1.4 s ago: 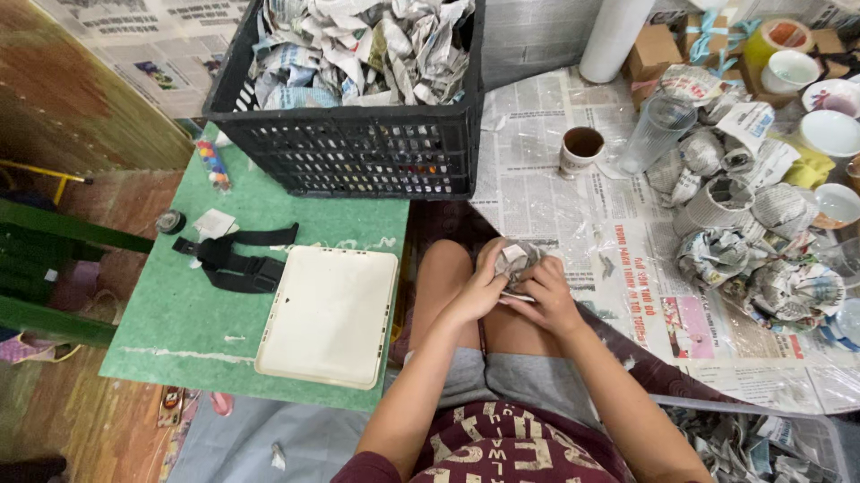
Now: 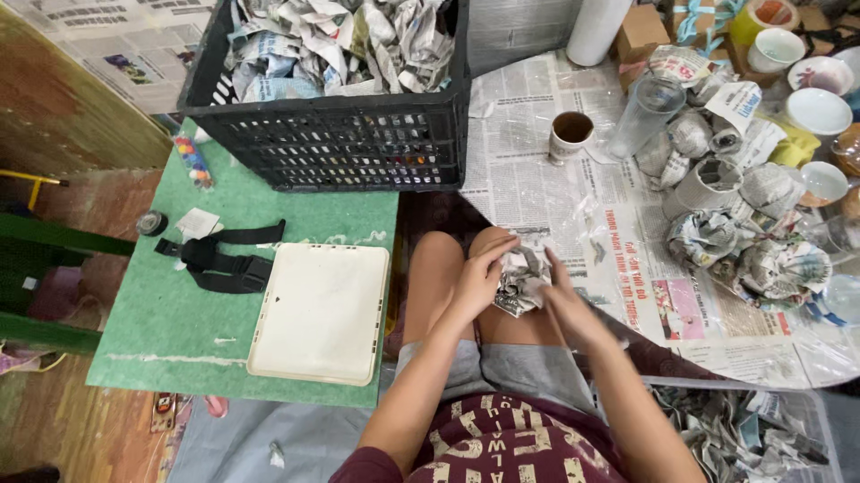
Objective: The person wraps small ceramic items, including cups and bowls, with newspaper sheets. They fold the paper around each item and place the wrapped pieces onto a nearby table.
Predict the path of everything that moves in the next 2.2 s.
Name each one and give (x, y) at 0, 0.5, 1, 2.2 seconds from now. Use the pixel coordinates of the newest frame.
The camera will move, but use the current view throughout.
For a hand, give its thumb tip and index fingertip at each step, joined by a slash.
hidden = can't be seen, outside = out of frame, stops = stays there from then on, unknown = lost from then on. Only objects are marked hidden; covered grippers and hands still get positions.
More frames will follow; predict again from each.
small newspaper-wrapped ceramic item: (521, 276) (505, 269) (568, 251) (632, 187)
left hand: (501, 261)/(517, 241) (499, 253)/(507, 234) (557, 230)/(563, 212) (591, 228)/(584, 199)
right hand: (538, 286)/(546, 252) (518, 277)/(527, 245) (567, 266)/(571, 248) (613, 205)/(628, 216)

